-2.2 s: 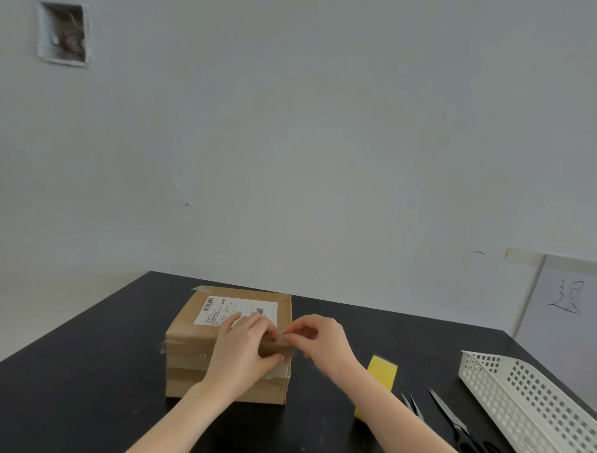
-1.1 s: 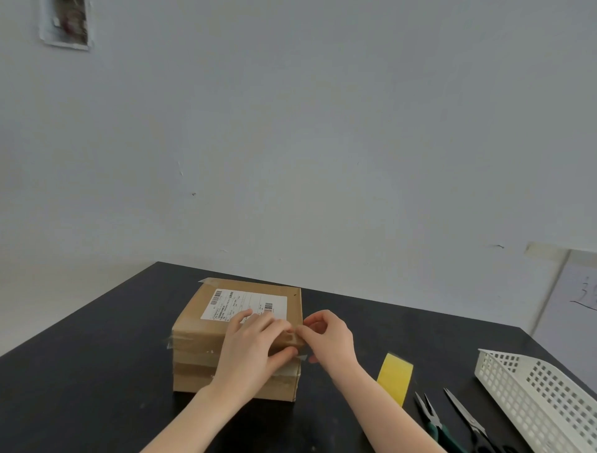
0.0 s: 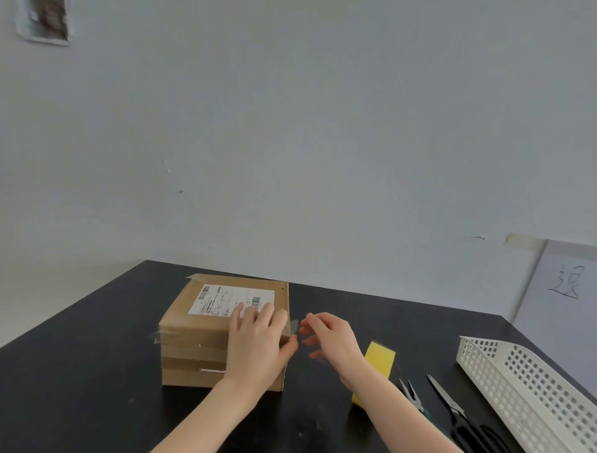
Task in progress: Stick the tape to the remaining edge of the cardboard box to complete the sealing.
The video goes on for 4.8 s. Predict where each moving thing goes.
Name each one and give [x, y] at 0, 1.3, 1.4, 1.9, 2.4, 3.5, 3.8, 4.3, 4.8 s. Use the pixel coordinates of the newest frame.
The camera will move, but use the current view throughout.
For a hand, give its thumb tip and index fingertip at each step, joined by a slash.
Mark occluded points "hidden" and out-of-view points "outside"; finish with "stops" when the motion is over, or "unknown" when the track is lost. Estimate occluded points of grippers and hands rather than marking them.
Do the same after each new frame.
cardboard box with shipping label: [224, 332] [224, 332] [224, 331] [239, 340] [237, 347] [260, 334] [260, 330] stops
left hand: [290, 343]/[277, 325] [290, 343]/[279, 325] [290, 343]/[280, 327] [272, 355]/[263, 360] [248, 369]/[241, 366] [212, 333]/[221, 315] [227, 320]/[224, 322] [341, 314]/[348, 310] [388, 341]/[389, 343]
right hand: [309, 315]/[302, 320] [333, 312]/[325, 316] [333, 313]/[325, 317] [328, 311]/[322, 307] [309, 317]/[300, 305] [307, 339]/[300, 330] [311, 339]/[303, 324] [410, 333]/[399, 324] [393, 347]/[379, 357]

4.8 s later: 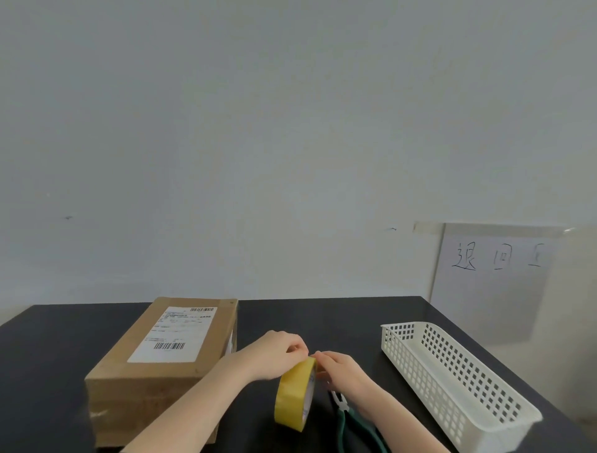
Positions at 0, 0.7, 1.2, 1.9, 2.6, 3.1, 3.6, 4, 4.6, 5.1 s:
left hand: [308, 349]/[312, 349] [304, 358]/[309, 357] [306, 359]/[308, 360] [292, 363]/[307, 350] [303, 355]/[308, 349] [287, 348]/[299, 337] [304, 350]/[303, 349] [306, 354]/[307, 355] [306, 338]/[305, 344] [301, 320]/[302, 329]
right hand: [315, 354]/[303, 366] [316, 361]/[302, 362] [311, 373]/[302, 363] [309, 370]/[308, 368] [309, 367]/[312, 369] [306, 365]/[308, 368] [301, 367]/[296, 345] [299, 364]/[294, 357] [307, 364]/[308, 372] [301, 372]/[305, 375]

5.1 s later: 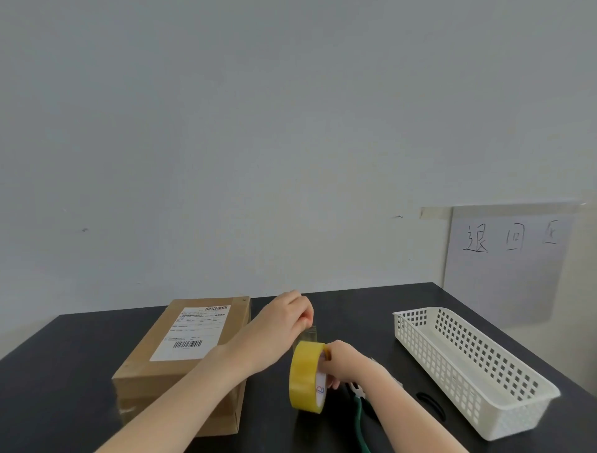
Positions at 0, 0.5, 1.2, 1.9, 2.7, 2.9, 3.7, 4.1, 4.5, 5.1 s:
black-handled scissors: [420, 400] [420, 400] [410, 403] [392, 371] [383, 381] [366, 373] [347, 360] [346, 359] [346, 363] [352, 358]
short strip of clear tape: [308, 334] [306, 331] [309, 334] [309, 332] [308, 330] [308, 329] [308, 323] [307, 323] [305, 316] [305, 333]
left hand: [310, 311]/[311, 320] [313, 308]/[314, 312] [316, 311]/[317, 314] [316, 307]/[316, 310] [314, 303]/[315, 306] [315, 303]/[314, 309] [314, 304]/[313, 308] [313, 302]/[313, 306] [309, 297]/[310, 298] [313, 309]/[313, 314]
right hand: [315, 362]/[320, 366] [322, 370]/[329, 373] [409, 407]/[412, 393] [381, 376]/[398, 357] [372, 394]/[390, 351] [356, 388]/[373, 343] [348, 368]/[359, 340] [345, 369]/[356, 337] [341, 381]/[353, 341] [348, 377]/[357, 332]

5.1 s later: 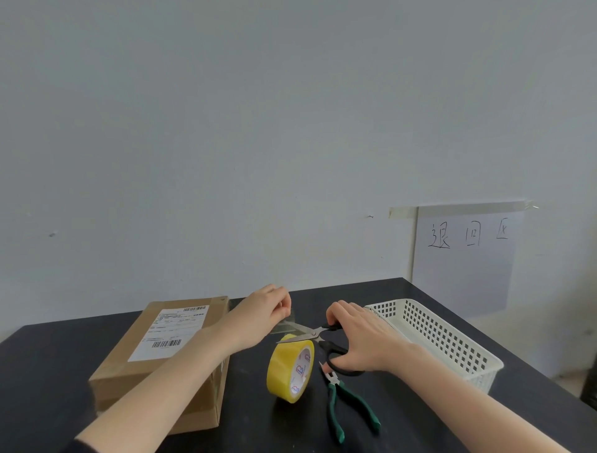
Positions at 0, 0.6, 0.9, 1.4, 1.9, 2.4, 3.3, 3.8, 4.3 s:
yellow tape roll: [291, 369] [291, 370] [290, 369] [292, 369] [291, 369] [290, 370] [287, 370] [285, 371] [288, 392]
black-handled scissors: [322, 339] [326, 337] [342, 331] [361, 362] [364, 371] [365, 376] [374, 379] stops
short strip of clear tape: [283, 326] [295, 334] [298, 335] [301, 335] [301, 336] [301, 337] [294, 336] [286, 335] [235, 343]
left hand: [289, 303]/[289, 308] [294, 326]/[294, 330] [291, 323]/[291, 327] [295, 328]/[293, 332] [295, 329]/[294, 332] [294, 331]/[294, 332] [288, 332]/[285, 338] [279, 331]/[276, 338] [235, 320]/[235, 326]
right hand: [322, 363]/[330, 322] [325, 363]/[335, 324] [342, 353]/[355, 322] [360, 370]/[369, 359] [364, 376]/[373, 367] [366, 382]/[375, 376] [303, 350]/[301, 346] [295, 347]/[295, 346] [285, 367]/[298, 370]

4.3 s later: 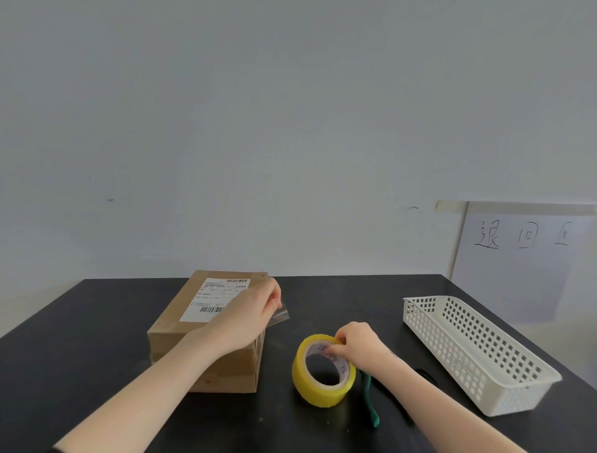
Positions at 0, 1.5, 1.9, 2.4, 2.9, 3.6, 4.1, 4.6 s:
short strip of clear tape: [278, 317] [244, 331] [243, 335] [243, 339] [245, 334] [243, 330] stops
left hand: [279, 295]/[279, 301] [246, 313]/[245, 315] [248, 317]/[250, 317] [244, 322]/[243, 327] [245, 320]/[245, 322] [246, 322]/[243, 321] [241, 339]/[240, 317] [243, 342]/[238, 292]
right hand: [321, 346]/[333, 351] [247, 326]/[244, 324] [246, 340]/[243, 333] [244, 341]/[246, 340] [245, 338]/[249, 335] [244, 327]/[245, 324] [245, 325]/[246, 324] [243, 320]/[246, 317]

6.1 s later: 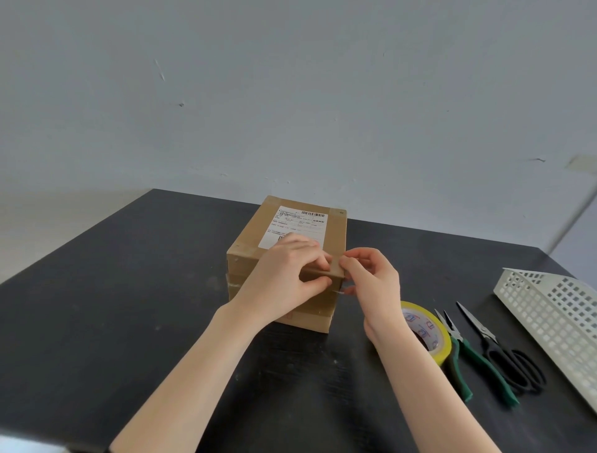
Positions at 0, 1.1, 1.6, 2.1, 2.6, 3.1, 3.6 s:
cardboard box with shipping label: [288, 262] [288, 262] [288, 262] [289, 265] [303, 276] [327, 293] [333, 298]
left hand: [329, 278]/[326, 268] [333, 278]/[326, 269] [321, 248]/[319, 221] [247, 229]/[260, 230] [257, 241]/[264, 241] [275, 255]/[278, 254] [281, 259]/[282, 258]
right hand: [346, 255]/[346, 251] [348, 274]/[345, 275] [358, 251]/[352, 244] [334, 248]/[345, 233] [355, 261]/[361, 245] [381, 279]/[384, 262] [390, 282]/[390, 265]

